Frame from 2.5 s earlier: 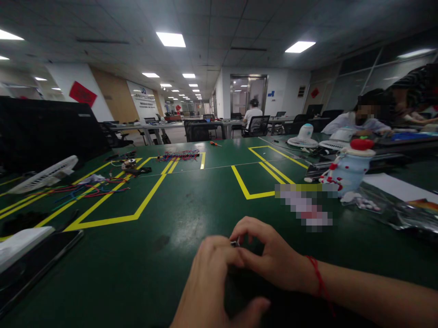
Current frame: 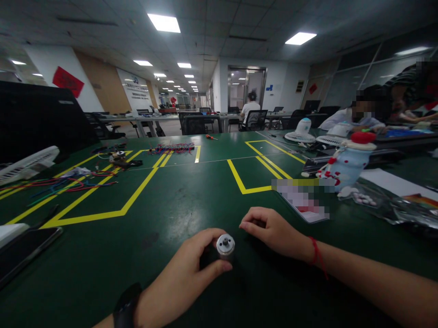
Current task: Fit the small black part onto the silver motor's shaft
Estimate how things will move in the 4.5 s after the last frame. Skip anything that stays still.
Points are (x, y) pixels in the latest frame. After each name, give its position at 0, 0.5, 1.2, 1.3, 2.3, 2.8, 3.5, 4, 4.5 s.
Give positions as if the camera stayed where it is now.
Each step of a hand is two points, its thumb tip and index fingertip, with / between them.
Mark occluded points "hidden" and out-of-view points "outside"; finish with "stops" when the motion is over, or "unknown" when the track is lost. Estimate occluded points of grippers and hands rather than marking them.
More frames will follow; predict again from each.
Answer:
small black part: (226, 242) (225, 240) (243, 250) (243, 250) (226, 239) (227, 240) (226, 238) (234, 245) (241, 250)
right hand: (242, 226)/(242, 230) (229, 243)/(225, 239) (246, 230)/(243, 227) (249, 212)/(247, 215) (230, 239)/(226, 236) (244, 214)/(241, 219) (228, 238)/(229, 236) (246, 251)/(241, 250) (246, 252)/(243, 246)

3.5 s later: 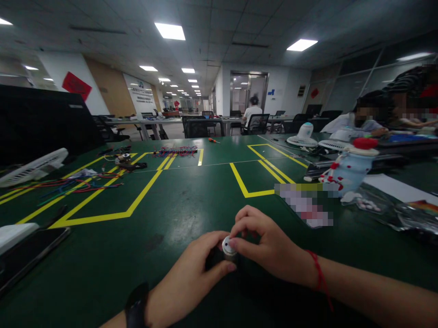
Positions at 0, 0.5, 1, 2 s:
small black part: (230, 241) (237, 248) (244, 254) (231, 244)
right hand: (233, 241)/(233, 239) (249, 255)/(245, 253) (250, 255)/(246, 250) (247, 217)/(246, 228)

